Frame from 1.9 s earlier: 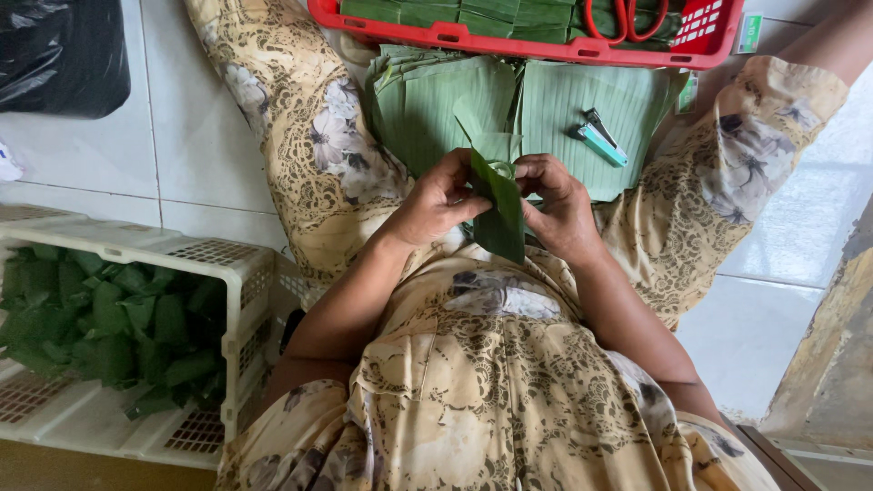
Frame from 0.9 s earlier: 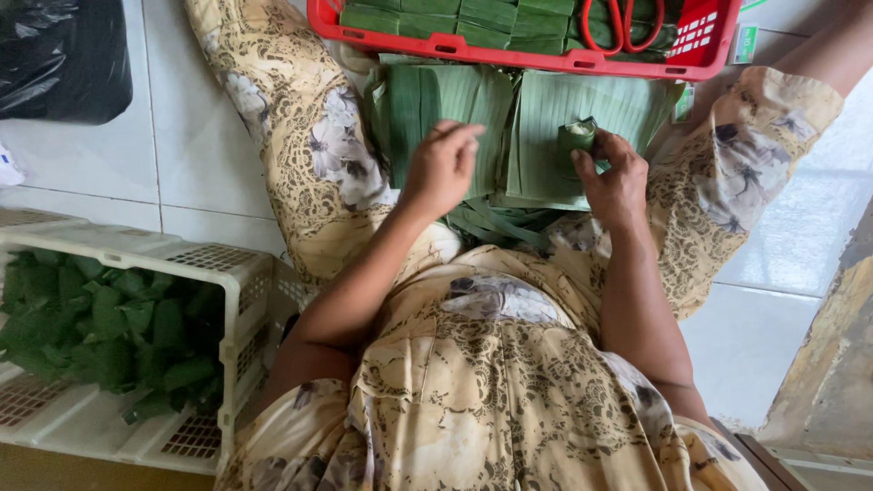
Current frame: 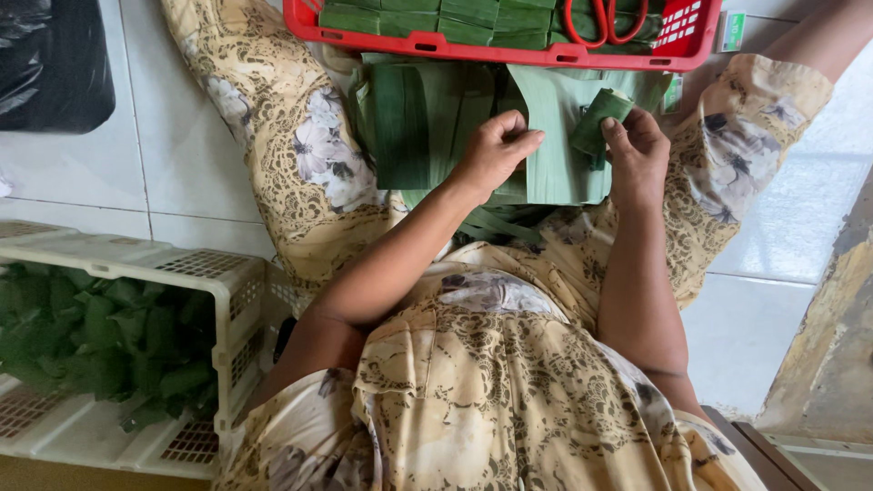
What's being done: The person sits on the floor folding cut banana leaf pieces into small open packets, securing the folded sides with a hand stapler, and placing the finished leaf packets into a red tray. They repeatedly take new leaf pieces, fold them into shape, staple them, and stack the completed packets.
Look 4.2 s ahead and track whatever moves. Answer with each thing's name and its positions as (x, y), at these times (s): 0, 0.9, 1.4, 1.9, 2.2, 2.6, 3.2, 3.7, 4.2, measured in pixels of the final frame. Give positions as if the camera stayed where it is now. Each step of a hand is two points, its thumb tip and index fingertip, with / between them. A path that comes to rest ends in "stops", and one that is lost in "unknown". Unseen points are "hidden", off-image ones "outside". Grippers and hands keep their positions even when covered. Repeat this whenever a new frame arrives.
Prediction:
wide banana leaf wrapper: (562, 139) (485, 197) (472, 175) (482, 192) (486, 224) (479, 227) (472, 252) stops
left hand: (551, 129)/(532, 140) (495, 207)/(493, 182) (487, 195)/(477, 158) (483, 192)/(483, 172) (495, 212)/(488, 184) (485, 176)/(486, 175) (481, 195)/(489, 187) (475, 187)/(484, 185) (493, 198)/(485, 195)
right hand: (604, 116)/(610, 99) (501, 194)/(497, 186) (486, 217)/(495, 175) (501, 209)/(501, 185) (508, 192)/(506, 178) (501, 178)/(498, 176) (500, 212)/(501, 183) (503, 205)/(498, 197) (507, 195)/(507, 190)

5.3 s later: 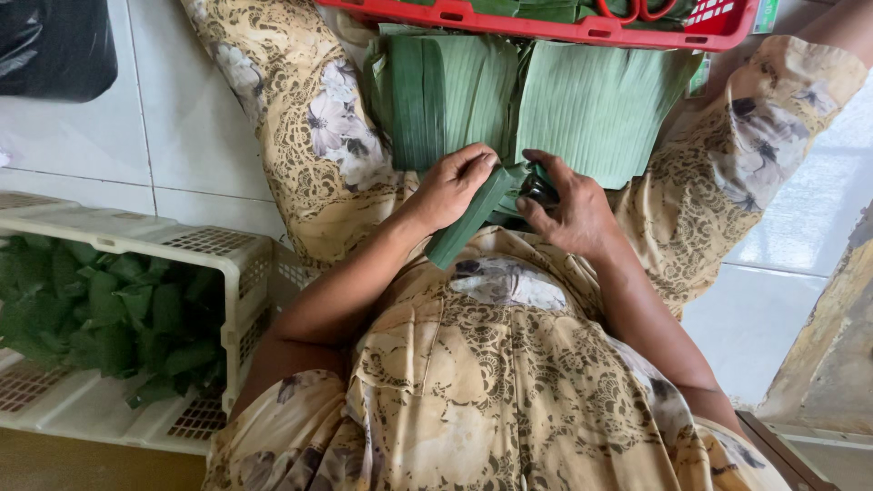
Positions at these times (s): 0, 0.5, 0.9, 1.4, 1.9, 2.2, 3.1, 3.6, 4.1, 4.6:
teal hand stapler: (540, 187) (525, 204) (523, 216) (513, 219) (546, 195) (575, 194) (561, 206) (541, 235) (544, 235) (563, 204)
wide banana leaf wrapper: (472, 217) (467, 223) (460, 238) (442, 264) (466, 235) (499, 174) (507, 233) (498, 260) (501, 255) (508, 237)
left hand: (490, 162)/(494, 171) (491, 165)/(493, 178) (497, 190)/(494, 189) (500, 206)/(494, 202) (498, 184)/(500, 186) (450, 161)/(502, 126) (507, 205)/(509, 196) (496, 225)/(507, 214) (507, 239)/(495, 219) (499, 196)/(512, 203)
right hand: (533, 203)/(537, 158) (515, 204)/(510, 183) (496, 236)/(512, 184) (500, 233)/(517, 203) (523, 199)/(530, 160) (551, 192)/(554, 158) (534, 208)/(543, 196) (514, 232)/(522, 216) (519, 226)/(521, 219) (533, 194)/(533, 196)

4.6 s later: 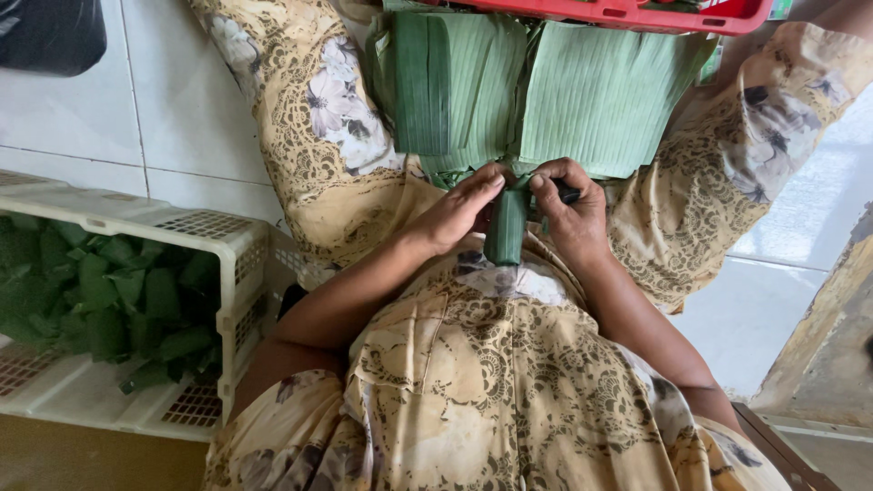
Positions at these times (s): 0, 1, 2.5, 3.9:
teal hand stapler: (565, 192) (511, 218) hidden hidden
wide banana leaf wrapper: (507, 225) (473, 235) hidden hidden
left hand: (499, 184)/(513, 190) (496, 196)/(495, 195) (79, 272)/(27, 264) (377, 40)/(389, 16)
right hand: (534, 182)/(534, 184) (494, 237)/(511, 196) (468, 124)/(468, 108) (531, 27)/(533, 18)

